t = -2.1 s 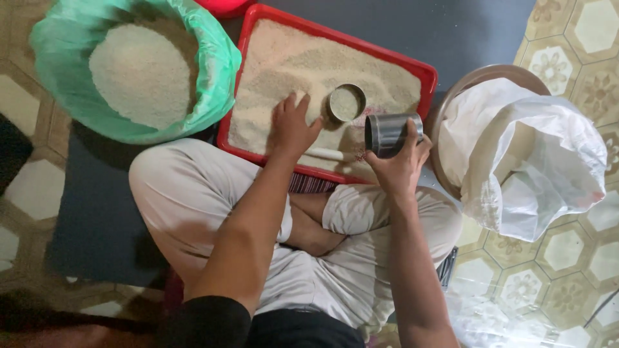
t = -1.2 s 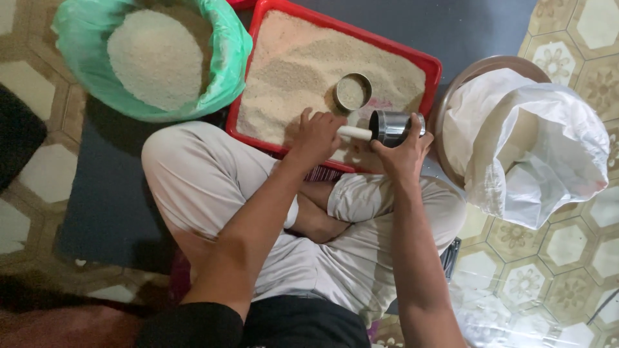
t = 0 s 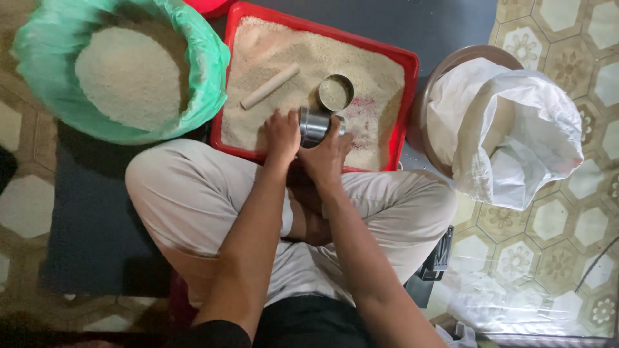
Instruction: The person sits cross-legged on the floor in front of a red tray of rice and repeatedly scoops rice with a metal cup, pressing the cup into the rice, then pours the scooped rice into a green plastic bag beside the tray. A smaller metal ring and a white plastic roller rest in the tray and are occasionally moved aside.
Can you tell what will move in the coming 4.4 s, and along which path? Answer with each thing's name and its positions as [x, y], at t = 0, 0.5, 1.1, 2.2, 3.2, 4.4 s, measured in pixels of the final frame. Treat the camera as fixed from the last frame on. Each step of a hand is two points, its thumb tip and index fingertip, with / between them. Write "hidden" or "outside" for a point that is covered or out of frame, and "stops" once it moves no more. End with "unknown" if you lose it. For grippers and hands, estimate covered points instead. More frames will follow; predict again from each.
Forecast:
large metal scooping cup: [319, 128] [349, 133] [389, 102] [393, 119] [381, 121] [381, 120]
white plastic roller: [270, 86] [270, 86] [270, 86] [307, 82] [332, 117] [319, 156]
left hand: [292, 109]/[283, 113] [326, 109]/[328, 94] [311, 115]/[312, 98] [301, 108]/[296, 90] [307, 127]/[318, 113] [302, 157]/[309, 147]
right hand: [290, 142]/[332, 117] [336, 144]/[375, 132] [364, 127]/[416, 91] [368, 144]/[412, 105] [360, 138]/[395, 106] [360, 135]/[395, 106]

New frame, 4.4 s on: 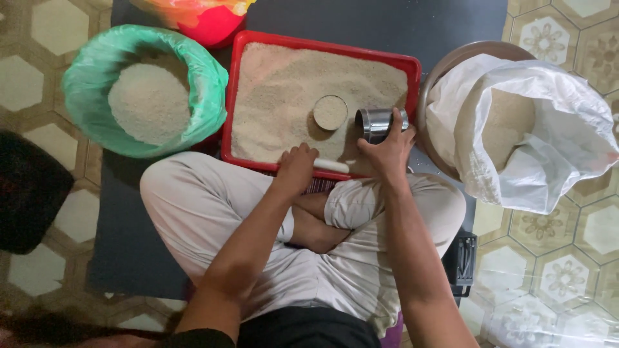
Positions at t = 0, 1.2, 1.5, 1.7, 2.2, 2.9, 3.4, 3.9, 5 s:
large metal scooping cup: [381, 124] [380, 122] [381, 124] [381, 123] [381, 123] [381, 125] [333, 123] [387, 86] [376, 106]
small metal measuring cup: [330, 113] [205, 78] [150, 75] [150, 79] [168, 71] [289, 121] [294, 118] [276, 122] [316, 103]
left hand: [309, 166]/[315, 156] [199, 83]/[150, 64] [123, 83]/[120, 59] [123, 86]/[106, 75] [154, 80]/[118, 58] [288, 109]/[271, 112] [307, 128]/[272, 105] [293, 128]/[253, 112] [314, 107]/[302, 96]
right hand: [361, 141]/[394, 108] [362, 142]/[397, 107] [363, 142]/[397, 108] [363, 141]/[399, 108] [361, 142]/[397, 108] [357, 142]/[396, 114] [313, 143]/[349, 111] [365, 106]/[403, 68] [374, 119]/[408, 106]

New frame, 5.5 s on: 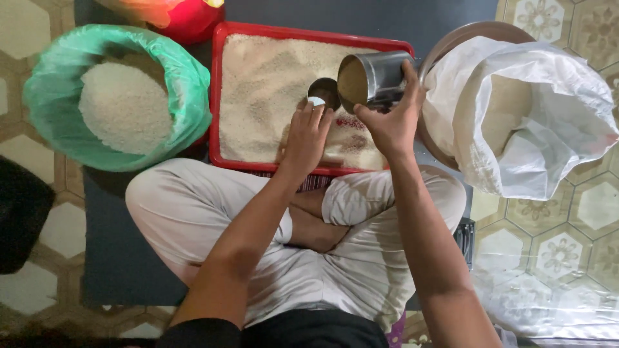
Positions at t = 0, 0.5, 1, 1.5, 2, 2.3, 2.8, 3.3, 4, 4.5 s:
large metal scooping cup: [373, 80] [349, 70] [356, 62] [372, 97] [369, 128] [356, 133] [303, 131] [327, 125] [371, 101] [341, 84]
white plastic roller: [324, 159] [324, 159] [324, 159] [309, 157] [299, 126] [265, 102] [265, 105] [265, 105] [282, 104] [281, 105]
left hand: [324, 127]/[330, 110] [313, 134]/[326, 111] [321, 136]/[329, 114] [324, 163]/[321, 155] [302, 133]/[307, 119] [271, 126]/[258, 119] [281, 122]/[288, 128] [304, 110]/[303, 103] [284, 116]/[275, 95] [280, 125]/[273, 116]
right hand: [362, 109]/[406, 63] [338, 110]/[359, 52] [357, 103]/[352, 53] [363, 128]/[378, 77] [354, 150]/[380, 119] [331, 152]/[364, 122] [274, 145]/[319, 121] [311, 134]/[350, 116] [348, 126]/[400, 89] [333, 123]/[349, 70]

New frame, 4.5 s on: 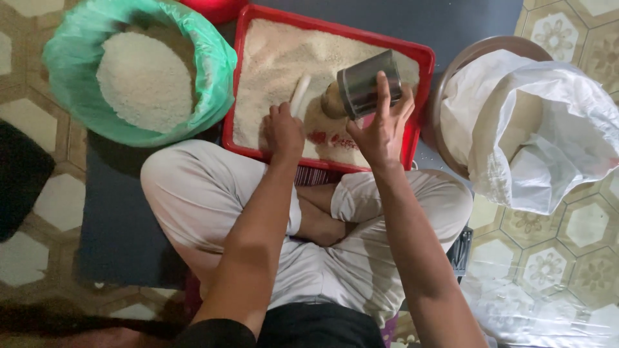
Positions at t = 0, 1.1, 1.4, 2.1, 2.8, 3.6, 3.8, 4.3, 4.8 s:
large metal scooping cup: [369, 84] [395, 118] [397, 116] [397, 112] stops
small metal measuring cup: [334, 101] [334, 101] [334, 101] [334, 101] [334, 101] [334, 101] [344, 91] [280, 53] [159, 36]
white plastic roller: [298, 99] [339, 73] [345, 90] [346, 111] [341, 90] [326, 140] stops
left hand: [295, 118]/[289, 109] [326, 91]/[325, 72] [326, 105]/[332, 90] [323, 121]/[336, 103] [331, 99]/[327, 75] [348, 116]/[324, 75] [348, 109]/[330, 72] [307, 70]/[247, 23] [137, 42]/[111, 22]
right hand: [354, 123]/[381, 71] [377, 127]/[424, 107] [373, 129]/[421, 106] [374, 137]/[414, 98] [375, 137]/[418, 101] [370, 132]/[413, 94] stops

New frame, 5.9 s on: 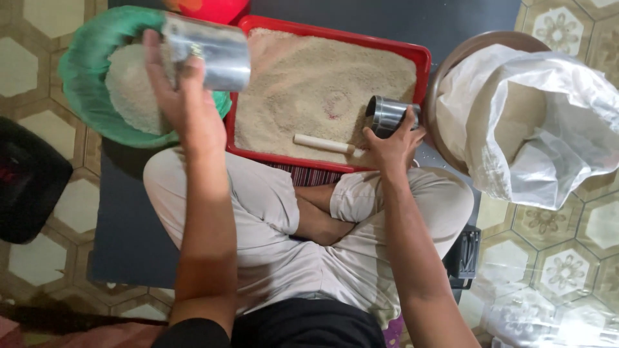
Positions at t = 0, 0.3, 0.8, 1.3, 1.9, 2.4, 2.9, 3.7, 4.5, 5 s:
large metal scooping cup: [392, 116] [392, 116] [385, 113] [347, 104] [347, 93] [342, 112] [404, 98] [393, 89] [379, 90] [391, 128]
small metal measuring cup: [207, 55] [285, 91] [290, 110] [310, 110] [273, 122] [299, 108] [350, 95] stops
left hand: [198, 69]/[152, 33] [282, 81]/[253, 71] [309, 123]/[270, 94] [316, 117]/[286, 102] [293, 131]/[250, 110] [315, 114]/[270, 99] [354, 112]/[352, 103] [344, 150]/[357, 121] [303, 104]/[289, 83] [306, 67]/[294, 39]
right hand: [368, 133]/[409, 106] [366, 131]/[409, 108] [356, 129]/[398, 107] [329, 120]/[368, 91] [329, 120]/[359, 80] [323, 124]/[357, 97] [396, 114]/[438, 105] [369, 122]/[412, 69] [364, 130]/[386, 82] [370, 159]/[402, 113]

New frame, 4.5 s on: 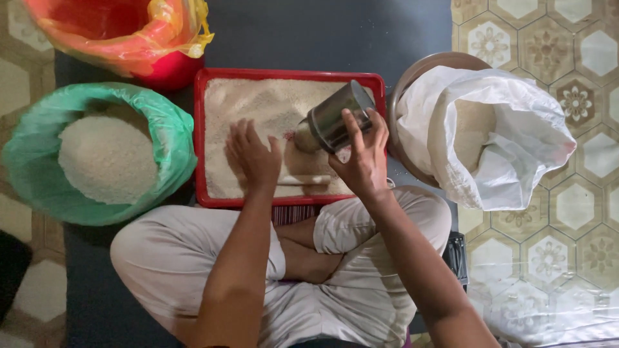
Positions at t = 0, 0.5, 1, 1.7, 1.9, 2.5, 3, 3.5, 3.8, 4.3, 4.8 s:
large metal scooping cup: [340, 117] [358, 149] [347, 146] [321, 151] [324, 153] [352, 147] [359, 110] [342, 104] [339, 101] [345, 108] [357, 134]
white plastic roller: [303, 180] [303, 180] [303, 180] [303, 180] [303, 180] [303, 180] [303, 180] [309, 179] [308, 175] [302, 165] [287, 149]
left hand: [271, 138]/[253, 120] [267, 102]/[251, 77] [303, 136]/[294, 119] [297, 139]/[282, 140] [304, 150]/[300, 134] [308, 129]/[310, 125] [292, 140]/[293, 131] [304, 176]/[305, 176] [302, 168]/[303, 168] [284, 164]/[290, 158] [280, 163]/[278, 151]
right hand: [334, 155]/[345, 109] [344, 181]/[366, 133] [335, 177]/[357, 130] [298, 171]/[333, 138] [299, 171]/[334, 136] [339, 161]/[384, 138] [340, 136]/[385, 93] [330, 139]/[350, 85] [331, 138]/[346, 87] [336, 143]/[354, 94] [341, 164]/[369, 121]

